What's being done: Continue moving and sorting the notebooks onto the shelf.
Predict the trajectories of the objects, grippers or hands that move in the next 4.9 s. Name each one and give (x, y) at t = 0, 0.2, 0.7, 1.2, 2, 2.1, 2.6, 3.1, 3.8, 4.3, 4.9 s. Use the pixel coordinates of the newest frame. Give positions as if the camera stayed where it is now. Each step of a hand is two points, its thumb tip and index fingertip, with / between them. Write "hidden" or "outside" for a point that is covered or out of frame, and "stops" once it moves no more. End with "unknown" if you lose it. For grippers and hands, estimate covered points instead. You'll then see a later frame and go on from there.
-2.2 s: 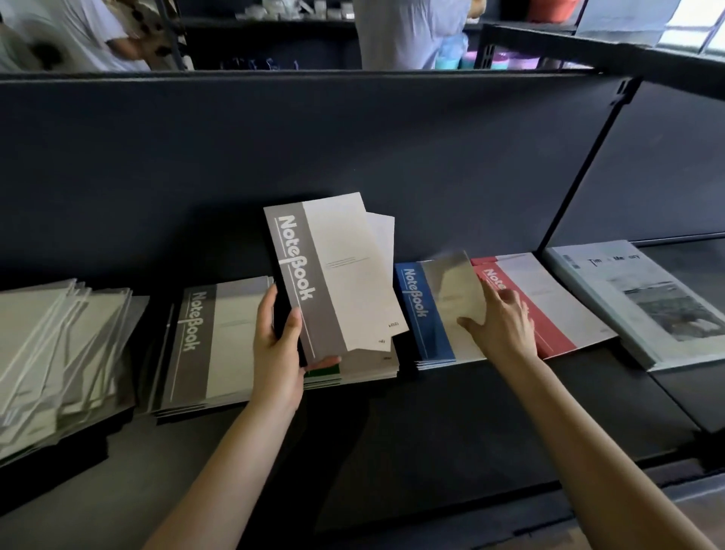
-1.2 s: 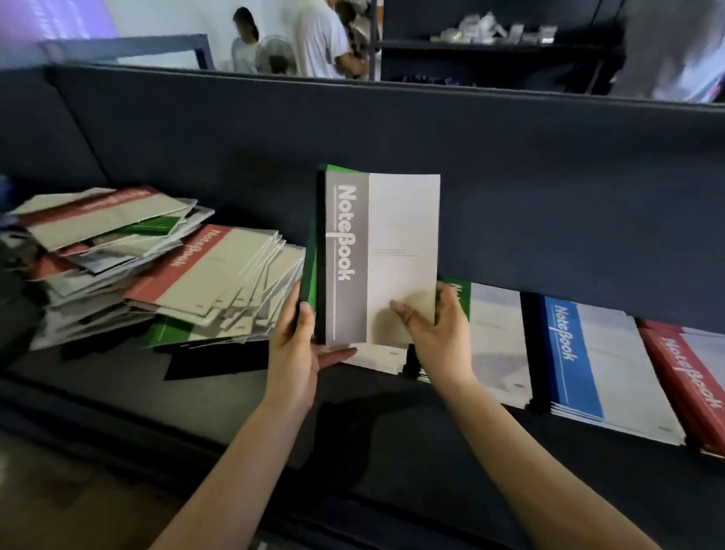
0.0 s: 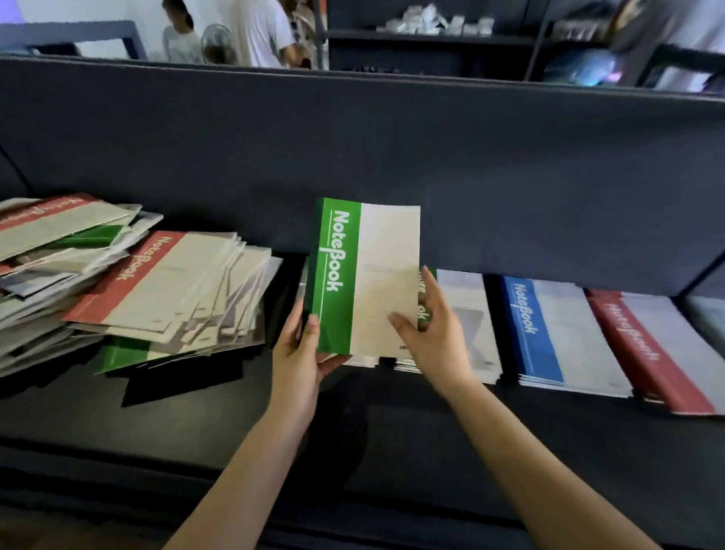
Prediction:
green-striped notebook: (365, 278) (435, 285) (447, 317) (441, 314) stops
red-striped notebook: (153, 279) (153, 279) (153, 279) (153, 279) (153, 279) (153, 279) (177, 274) (185, 281) (211, 279) (336, 283) (573, 323)
blue-striped notebook: hidden hidden hidden hidden hidden hidden (134, 241) (130, 256) (146, 274) (271, 272) (511, 293)
left hand: (318, 315)/(309, 293) (362, 315)/(350, 277) (382, 336)/(373, 331) (377, 320)/(368, 309) (137, 313)/(130, 297) (112, 304)/(96, 290) (157, 300)/(137, 278) (126, 286)/(132, 275) (151, 301)/(129, 258) (270, 302)/(240, 262) (504, 325)/(470, 286)
right hand: (391, 314)/(422, 264) (467, 309)/(490, 267) (481, 344)/(476, 318) (444, 315)/(448, 299) (248, 296)/(257, 272) (219, 291)/(231, 267) (193, 282)/(227, 255) (210, 289)/(227, 259) (238, 297)/(241, 253) (357, 305)/(375, 271) (590, 346)/(621, 312)

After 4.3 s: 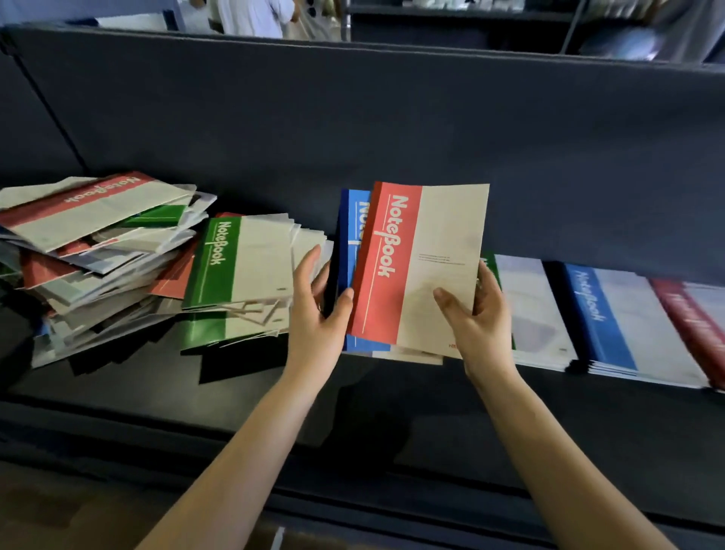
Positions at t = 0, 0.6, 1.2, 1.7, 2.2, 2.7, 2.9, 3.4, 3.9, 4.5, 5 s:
red-striped notebook: (419, 268) (641, 309) outside (714, 342) outside stops
blue-striped notebook: (357, 255) (580, 277) (637, 299) (628, 293) (644, 306) (637, 312) (589, 302) (503, 288) (613, 299) (619, 320) (619, 320)
gray-striped notebook: hidden hidden outside outside outside (643, 262) (612, 243) (491, 311) (543, 294) (531, 299) (411, 283)
left hand: (354, 285)/(320, 245) (600, 313)/(561, 272) (602, 303)/(596, 265) (596, 294)/(597, 260) (618, 306)/(613, 275) (612, 309)/(593, 274) (567, 300)/(557, 272) (435, 326)/(415, 296) (479, 299)/(475, 272) (471, 305)/(458, 277) (331, 295)/(339, 264)
right hand: (437, 289)/(455, 256) (679, 337)/(713, 302) outside outside (724, 343)/outside outside/(717, 303) (630, 320)/(639, 297) (548, 302)/(565, 266) (651, 311)/(675, 281) (570, 300)/(575, 269) (432, 290)/(453, 247)

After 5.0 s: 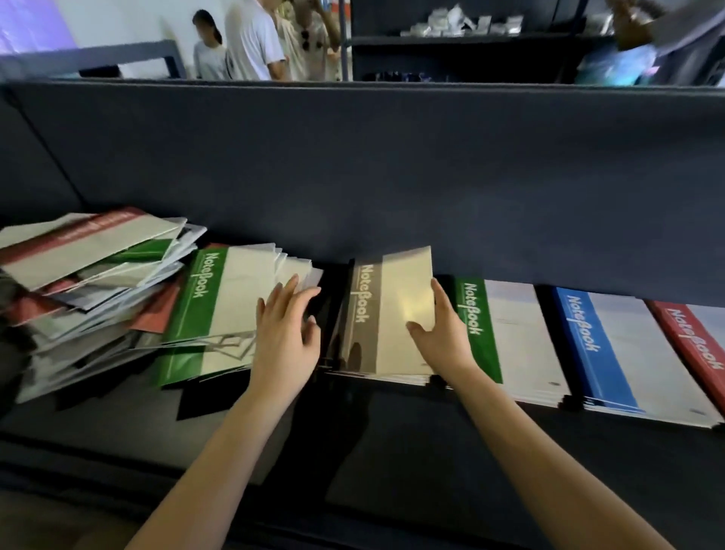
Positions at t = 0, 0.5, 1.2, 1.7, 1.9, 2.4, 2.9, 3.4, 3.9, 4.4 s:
green-striped notebook: (221, 293) (232, 293) (256, 296) (283, 303) (270, 313) (339, 279) (481, 310) (588, 344) (495, 329) (503, 334)
red-striped notebook: hidden hidden hidden (254, 361) (250, 369) (308, 366) (463, 409) (484, 329) (381, 344) (390, 375)
blue-striped notebook: hidden hidden (222, 277) (246, 280) (242, 277) (305, 227) (444, 236) (448, 243) (342, 253) (353, 270)
gray-striped notebook: hidden hidden (157, 314) (183, 302) (192, 304) (216, 298) stops
left hand: (308, 327)/(315, 295) (214, 313)/(217, 296) (219, 311)/(210, 291) (239, 318)/(230, 297) (250, 315)/(235, 285) (282, 292)/(251, 257) (420, 316)/(408, 274) (426, 323)/(419, 298) (329, 343)/(316, 324) (333, 372)/(323, 345)
right hand: (412, 320)/(433, 275) (343, 304)/(345, 277) (256, 305)/(293, 272) (291, 315)/(322, 278) (285, 320)/(313, 285) (366, 308)/(393, 271) (519, 348)/(539, 327) (628, 384)/(662, 369) (529, 346)/(552, 315) (483, 338)/(496, 314)

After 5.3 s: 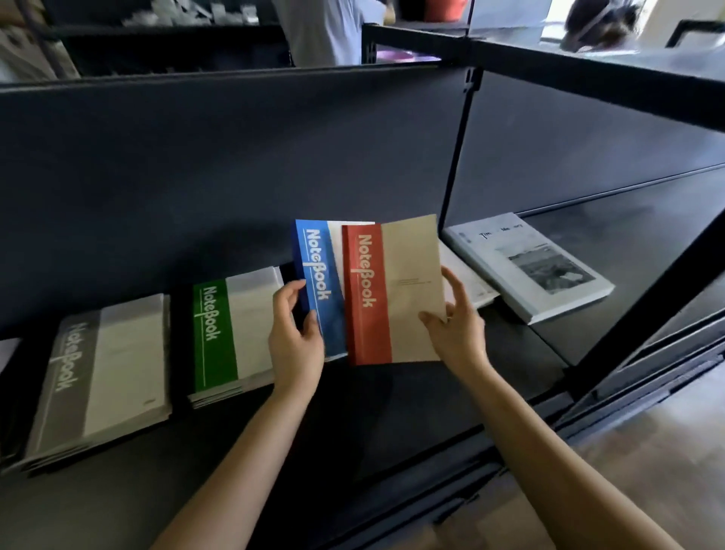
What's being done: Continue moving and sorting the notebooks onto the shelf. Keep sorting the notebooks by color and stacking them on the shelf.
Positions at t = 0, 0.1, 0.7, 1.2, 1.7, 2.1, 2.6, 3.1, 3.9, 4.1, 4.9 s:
red-striped notebook: (394, 291) (415, 279) (430, 275) (431, 271) (434, 273) (426, 275) stops
blue-striped notebook: (328, 286) (337, 284) (347, 293) (347, 294) (350, 294) stops
left hand: (312, 311)/(302, 282) (314, 305)/(311, 273) (389, 305)/(378, 278) (396, 301)/(378, 274) (396, 294)/(373, 274) (273, 302)/(277, 281) outside outside outside outside outside
right hand: (426, 312)/(441, 265) (446, 297)/(458, 254) (436, 278)/(433, 260) (415, 282)/(413, 262) (416, 281)/(414, 261) (317, 288)/(314, 256) outside outside outside outside (38, 425)/(76, 360)

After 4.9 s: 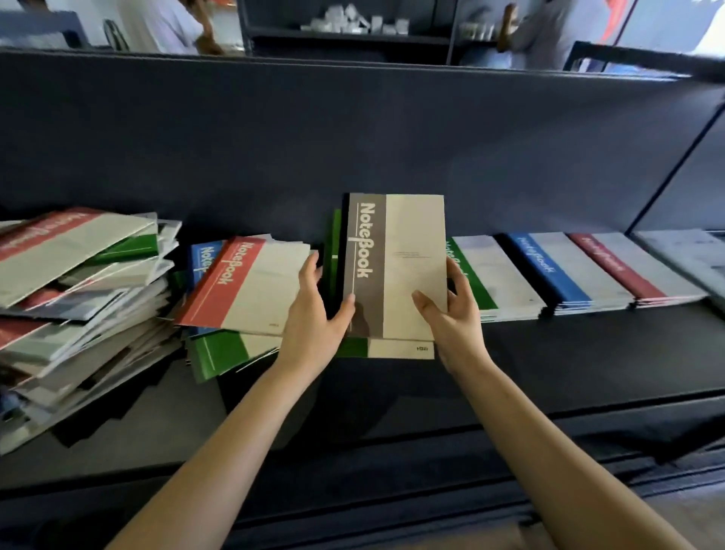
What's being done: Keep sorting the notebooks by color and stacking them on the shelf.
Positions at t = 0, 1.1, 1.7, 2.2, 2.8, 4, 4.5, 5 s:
gray-striped notebook: (394, 266) (483, 242) (396, 276) (433, 261) stops
green-striped notebook: (368, 346) (451, 264) (308, 302) (392, 272) (488, 261) (485, 271) stops
left hand: (352, 295)/(316, 250) (440, 279)/(434, 254) (280, 332)/(269, 312) (367, 292)/(355, 272) (440, 288)/(428, 271) (472, 279)/(434, 263) (427, 263)/(427, 251) (300, 298)/(302, 283)
right hand: (413, 296)/(438, 259) (509, 262)/(524, 242) (418, 290)/(420, 250) (412, 269)/(417, 238) (507, 264)/(516, 228) (477, 274)/(492, 254) (465, 274)/(452, 251) (355, 276)/(347, 257)

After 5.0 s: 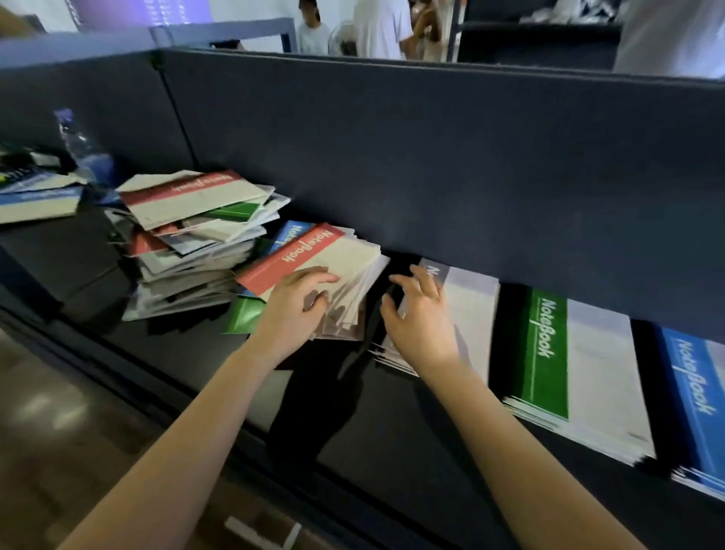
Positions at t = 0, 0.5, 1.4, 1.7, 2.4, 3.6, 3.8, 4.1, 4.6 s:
red-striped notebook: (308, 261) (313, 271) (324, 274) (334, 280) (407, 267) outside outside outside outside
blue-striped notebook: (289, 237) (289, 237) (292, 233) (306, 235) (367, 215) outside outside outside outside
left hand: (324, 297)/(335, 284) (275, 270)/(268, 245) (300, 279)/(287, 254) (311, 272)/(302, 253) (350, 250)/(342, 224) outside outside (701, 398)/(708, 341) (689, 392)/(690, 344)
right hand: (386, 296)/(393, 275) (307, 276)/(336, 256) (314, 277)/(339, 263) (324, 282)/(351, 267) (406, 276)/(460, 241) outside outside outside outside

